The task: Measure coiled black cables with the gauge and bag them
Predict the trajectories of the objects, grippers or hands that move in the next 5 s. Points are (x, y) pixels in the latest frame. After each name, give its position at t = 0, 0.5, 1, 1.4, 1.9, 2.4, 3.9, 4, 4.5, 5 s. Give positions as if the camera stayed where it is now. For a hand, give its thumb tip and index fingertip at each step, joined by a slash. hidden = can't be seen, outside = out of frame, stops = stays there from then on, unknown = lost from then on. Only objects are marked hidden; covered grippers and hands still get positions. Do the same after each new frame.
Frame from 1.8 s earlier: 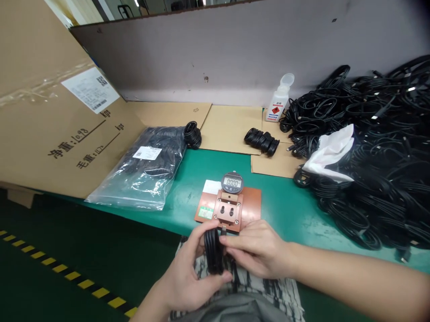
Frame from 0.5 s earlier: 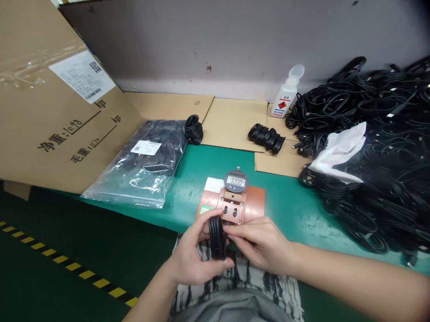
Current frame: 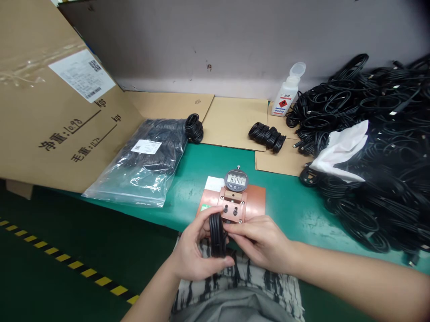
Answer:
coiled black cable: (217, 235) (217, 235) (218, 235) (217, 244) (230, 272) (222, 263) (209, 132) stops
coiled black cable: (255, 131) (255, 131) (255, 131) (255, 131) (255, 131) (255, 131) (259, 129) (258, 128) (230, 196) (228, 260)
left hand: (231, 263)/(221, 210) (231, 263)/(222, 210) (231, 263)/(222, 211) (232, 276)/(222, 217) outside/(240, 241) outside/(228, 223) (258, 139)/(255, 136) (258, 137)/(254, 135) (223, 186)/(217, 186) (228, 258)/(229, 241)
right hand: (234, 235)/(222, 229) (234, 235)/(222, 230) (234, 235)/(222, 230) (237, 242)/(231, 240) (237, 261)/(247, 264) (238, 254)/(250, 264) (235, 251)/(254, 256) (236, 252)/(254, 257) (237, 253)/(253, 262) (240, 257)/(245, 260)

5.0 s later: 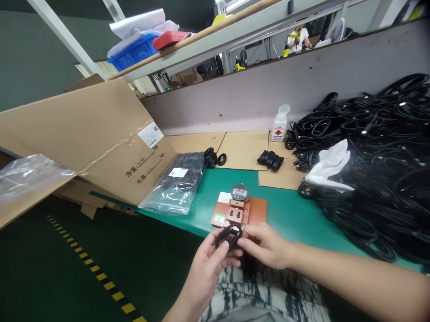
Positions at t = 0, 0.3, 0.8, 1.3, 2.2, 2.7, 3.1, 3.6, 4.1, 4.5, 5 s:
coiled black cable: (228, 239) (230, 241) (228, 241) (228, 252) (224, 237) (223, 234) (221, 232) (223, 233) (224, 229) stops
left hand: (230, 240)/(232, 232) (238, 246)/(238, 242) (241, 256)/(241, 249) (231, 278)/(238, 251) (235, 259)/(234, 239) (234, 256)/(235, 239) (230, 252)/(232, 239) (229, 253)/(233, 246) (227, 247)/(234, 241) stops
right hand: (239, 243)/(246, 252) (239, 242)/(247, 251) (238, 246)/(247, 253) (240, 245)/(248, 255) (240, 245)/(226, 241) (239, 239)/(229, 233) (238, 240)/(228, 232) (238, 236)/(230, 232) (239, 235)/(231, 230) (238, 234)/(229, 228) (238, 232)/(230, 227)

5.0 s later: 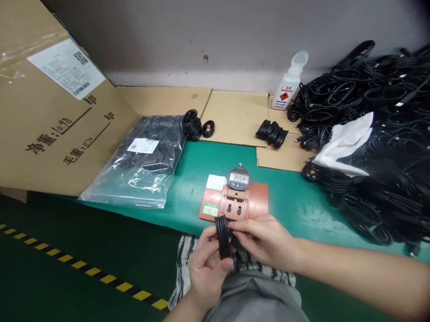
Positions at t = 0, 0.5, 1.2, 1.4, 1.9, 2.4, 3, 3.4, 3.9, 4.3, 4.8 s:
left hand: (231, 263)/(235, 248) (227, 255)/(229, 240) (225, 253)/(229, 241) (226, 254)/(229, 240) (226, 254)/(229, 238) (221, 260)/(225, 249) (223, 258)/(227, 244) (221, 252)/(226, 241) stops

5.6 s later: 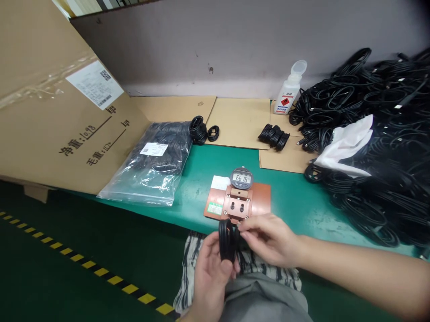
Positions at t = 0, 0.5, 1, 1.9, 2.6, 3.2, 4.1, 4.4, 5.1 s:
coiled black cable: (228, 241) (233, 256) (235, 258) (236, 256) (231, 262) (235, 258) (231, 240) (231, 239) (231, 236)
left hand: (227, 257)/(222, 233) (218, 263)/(229, 234) (221, 259)/(236, 238) (238, 249)/(240, 245) (233, 246)/(227, 249) (234, 258)/(232, 248) (233, 232)/(230, 229) (233, 231)/(229, 228) (230, 228)/(230, 227)
right hand: (245, 234)/(239, 233) (248, 252)/(260, 254) (246, 262)/(259, 256) (244, 263)/(251, 256) (247, 253)/(228, 251) (242, 244)/(227, 244) (242, 233)/(237, 242) (242, 232)/(236, 241) (243, 230)/(230, 229)

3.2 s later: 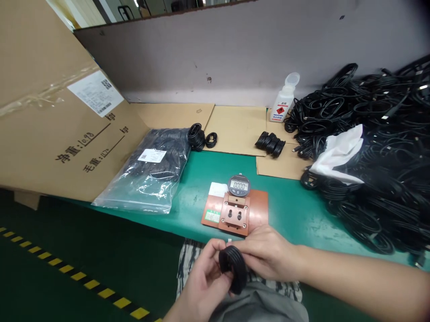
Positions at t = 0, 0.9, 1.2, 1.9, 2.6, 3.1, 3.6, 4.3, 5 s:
coiled black cable: (233, 268) (229, 249) (229, 248) (228, 245) stops
left hand: (232, 268)/(229, 257) (231, 241)/(227, 238) (230, 240)/(227, 236) (228, 237)/(227, 235) (229, 237)/(230, 234) stops
right hand: (240, 253)/(225, 254) (239, 242)/(235, 252) (240, 241)/(234, 250) (240, 239)/(228, 238) (247, 241)/(231, 239) (246, 240)/(232, 241) (246, 240)/(234, 244) (247, 240)/(233, 242) (247, 240)/(232, 240)

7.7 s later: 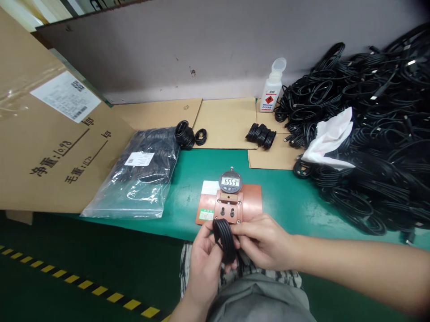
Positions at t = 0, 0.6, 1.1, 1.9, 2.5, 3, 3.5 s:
right hand: (241, 237)/(228, 243) (241, 238)/(229, 245) (241, 238)/(227, 243) (241, 237)/(228, 243) (243, 237)/(227, 241) (244, 234)/(229, 233) (243, 234)/(229, 235)

